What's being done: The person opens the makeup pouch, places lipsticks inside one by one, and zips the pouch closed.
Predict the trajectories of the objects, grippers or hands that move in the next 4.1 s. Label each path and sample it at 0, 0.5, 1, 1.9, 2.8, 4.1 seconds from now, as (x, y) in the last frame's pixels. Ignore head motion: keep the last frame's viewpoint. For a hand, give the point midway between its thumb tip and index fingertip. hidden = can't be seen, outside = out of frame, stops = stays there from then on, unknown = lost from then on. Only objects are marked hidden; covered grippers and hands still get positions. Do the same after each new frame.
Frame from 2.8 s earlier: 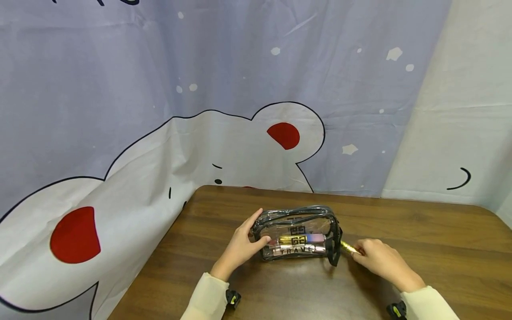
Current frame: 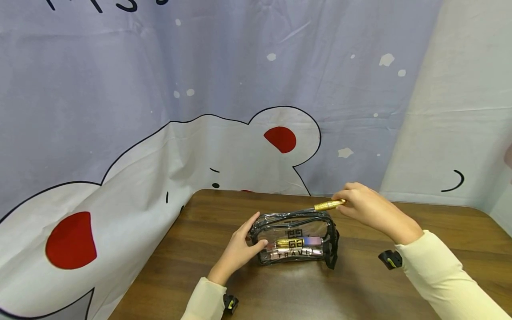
gold lipstick tube: (329, 205) (320, 206) (312, 206) (302, 210) (297, 214) (293, 235)
right hand: (333, 205) (324, 204) (316, 203) (305, 205) (297, 210) (297, 216)

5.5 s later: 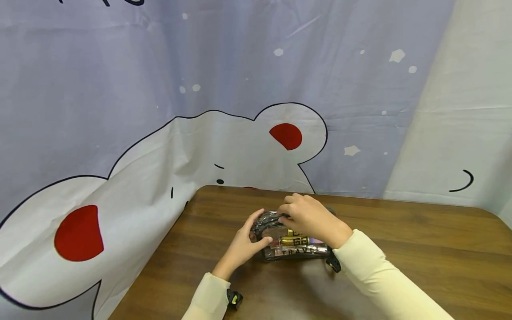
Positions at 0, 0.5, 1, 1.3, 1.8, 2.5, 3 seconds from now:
left hand: (267, 222) (265, 231) (264, 233) (264, 232) (264, 232) (264, 237) (265, 237)
right hand: (279, 218) (258, 226) (256, 232) (255, 234) (251, 231) (260, 225) (259, 222)

